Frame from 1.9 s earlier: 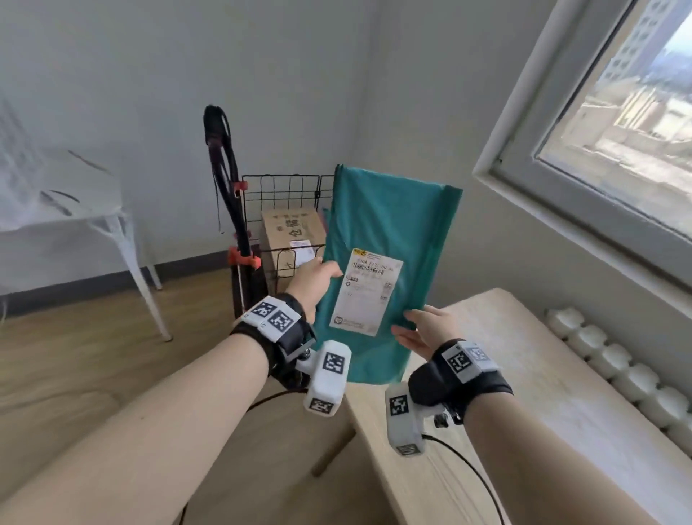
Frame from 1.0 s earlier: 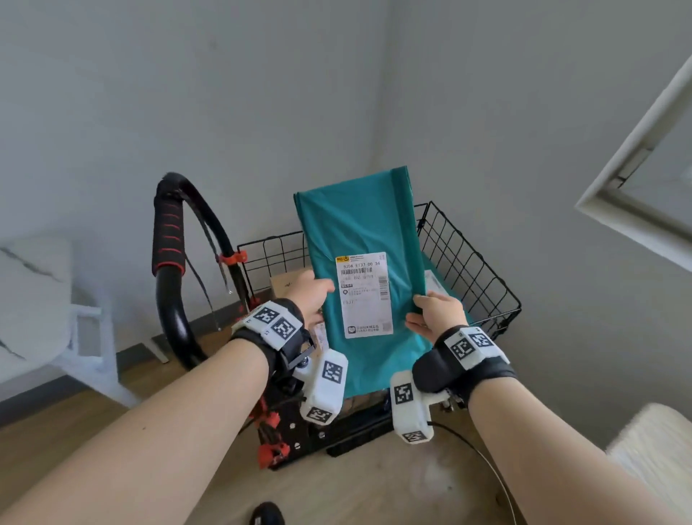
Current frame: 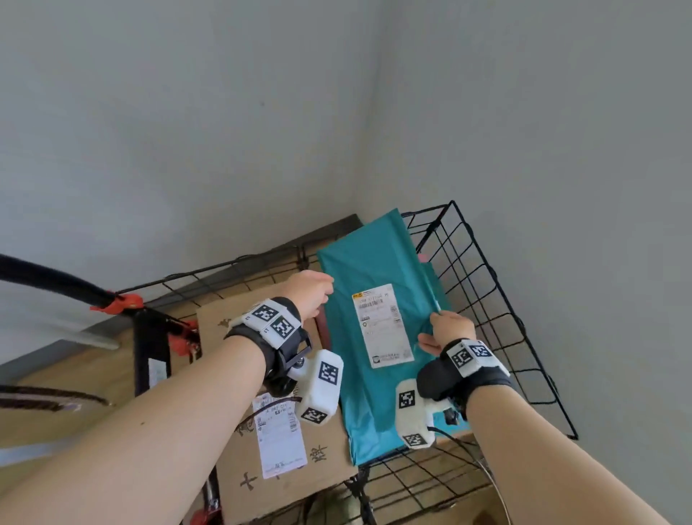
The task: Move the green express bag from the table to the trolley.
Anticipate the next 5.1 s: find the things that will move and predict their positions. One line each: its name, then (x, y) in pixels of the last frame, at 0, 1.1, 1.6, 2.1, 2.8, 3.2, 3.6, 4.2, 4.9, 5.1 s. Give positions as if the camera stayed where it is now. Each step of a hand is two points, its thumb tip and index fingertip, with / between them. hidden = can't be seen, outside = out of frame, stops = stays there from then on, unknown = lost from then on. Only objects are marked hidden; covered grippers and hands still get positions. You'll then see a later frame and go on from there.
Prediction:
green express bag with yellow-marked label: (381, 330) (359, 347) (352, 345) stops
left hand: (329, 289)/(339, 282) (361, 316)/(349, 310) (358, 312)/(356, 314) (359, 341)/(364, 343) unknown
right hand: (431, 318)/(427, 318) (376, 343)/(371, 336) (397, 332)/(391, 325) (408, 406)/(401, 393) unknown

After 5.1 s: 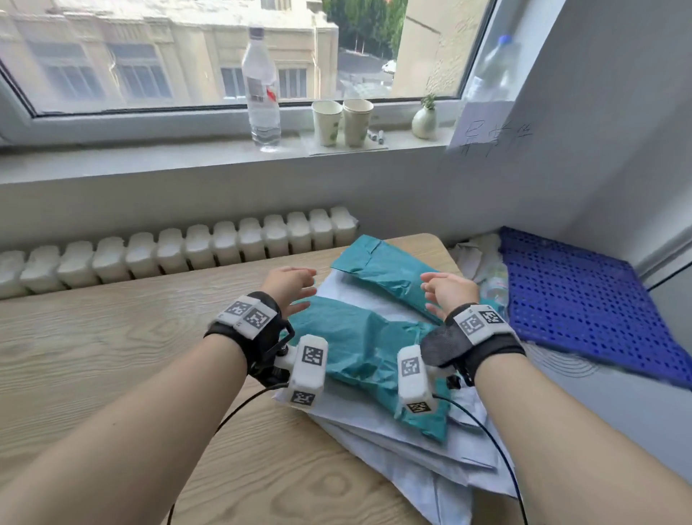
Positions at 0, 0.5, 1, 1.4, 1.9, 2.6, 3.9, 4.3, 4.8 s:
green express bag with yellow-marked label: (402, 274) (402, 274) (415, 246) (395, 183) (209, 256) outside outside hidden hidden
left hand: (311, 281)/(321, 274) (381, 265)/(381, 266) (413, 233)/(409, 233) (397, 181)/(414, 171) (104, 200)/(131, 168) unknown
right hand: (427, 288)/(419, 278) (433, 277)/(424, 268) (430, 247)/(428, 247) (411, 249)/(413, 218) (236, 271)/(249, 251) outside outside outside unknown

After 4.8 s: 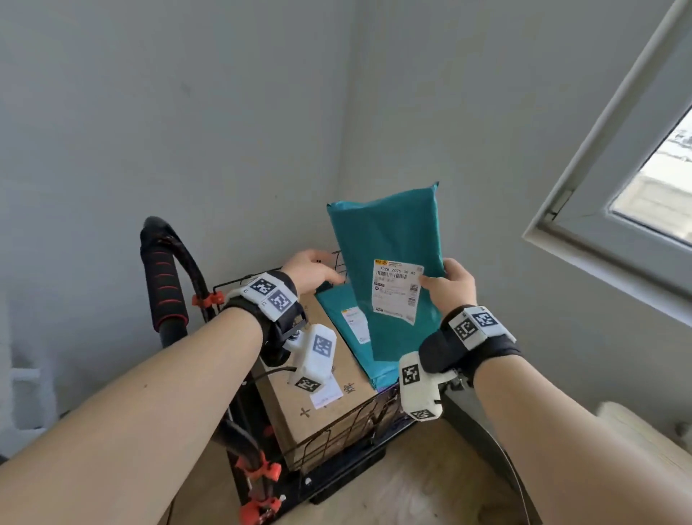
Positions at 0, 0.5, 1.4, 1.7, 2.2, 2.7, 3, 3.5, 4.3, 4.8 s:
green express bag with yellow-marked label: (395, 273) (394, 249) (405, 294) (400, 306) (399, 313) stops
left hand: (342, 278)/(331, 255) (330, 246)/(328, 238) (371, 278)/(371, 276) (369, 294)/(364, 296) (368, 304)/(354, 307) (367, 304)/(366, 306) (363, 298)/(363, 301) (372, 273)/(373, 273) (527, 388)/(542, 383) outside
right hand: (423, 277)/(422, 266) (422, 251)/(418, 240) (411, 279)/(408, 270) (405, 299)/(396, 295) (382, 316)/(390, 297) (388, 307)/(396, 297) (398, 295)/(400, 294) (417, 288)/(413, 285) (585, 438)/(579, 425) unknown

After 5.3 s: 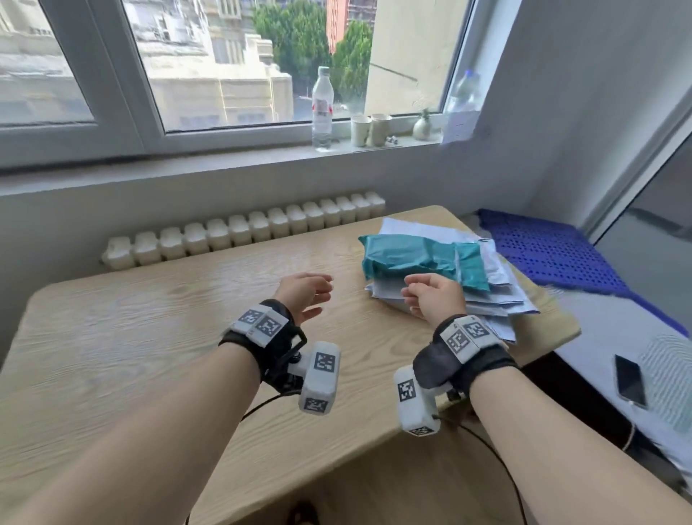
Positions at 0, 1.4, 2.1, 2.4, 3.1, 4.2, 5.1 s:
green express bag with red handwriting: (424, 260) (414, 221) (386, 195) (381, 190) (350, 247) outside outside
left hand: (328, 288)/(337, 280) (384, 215)/(388, 209) (364, 180)/(359, 181) (362, 184)/(357, 173) (319, 236)/(314, 241) outside outside
right hand: (412, 287)/(405, 282) (423, 241)/(419, 216) (412, 186)/(403, 189) (399, 184)/(388, 189) (339, 223)/(328, 228) outside outside

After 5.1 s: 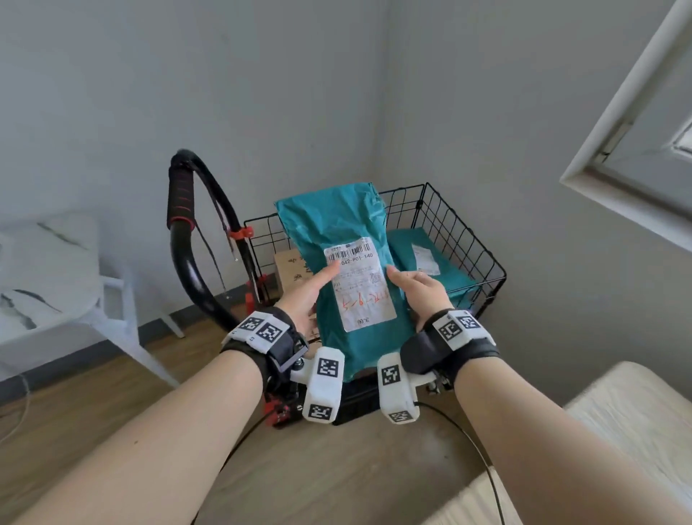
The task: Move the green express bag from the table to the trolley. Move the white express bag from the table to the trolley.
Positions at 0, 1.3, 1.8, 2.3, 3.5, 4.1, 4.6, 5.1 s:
green express bag with red handwriting: (351, 279) (380, 213) (377, 266) (381, 278) (444, 326) stops
left hand: (343, 264)/(344, 275) (372, 215)/(371, 216) (376, 244)/(373, 245) (383, 266)/(375, 255) (387, 226)/(378, 226) (431, 203)/(434, 201) (545, 365)/(556, 367) unknown
right hand: (383, 268)/(393, 284) (394, 230)/(396, 215) (399, 264)/(398, 261) (392, 270)/(399, 265) (408, 240)/(405, 238) (442, 235)/(434, 223) (598, 459)/(590, 429) unknown

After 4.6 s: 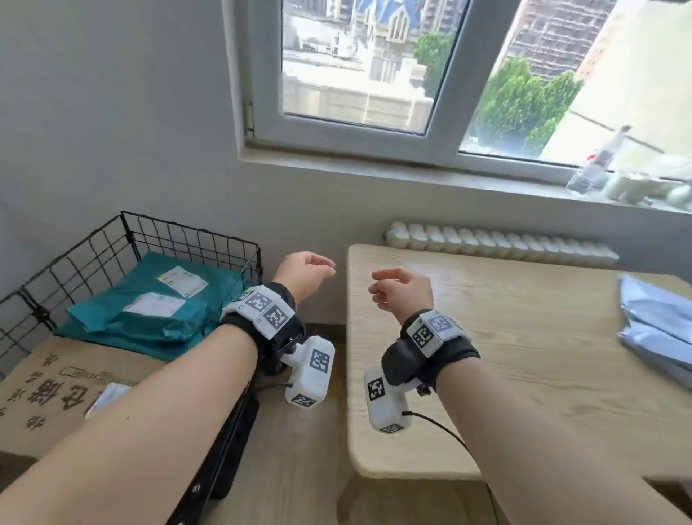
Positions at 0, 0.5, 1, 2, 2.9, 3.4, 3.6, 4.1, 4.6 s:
white express bag: (660, 303) (660, 303) (660, 303) (660, 303) outside (642, 245) (614, 248) (581, 274) (597, 306)
left hand: (335, 270)/(339, 266) (617, 338)/(619, 334) outside (648, 310)/(637, 309) outside (659, 253)/(658, 253) (633, 264)/(601, 263) (603, 296)/(591, 289) (656, 259)/(640, 267)
right hand: (384, 291)/(373, 280) outside outside outside outside outside outside (679, 225)/(665, 212) (683, 255)/(659, 242)

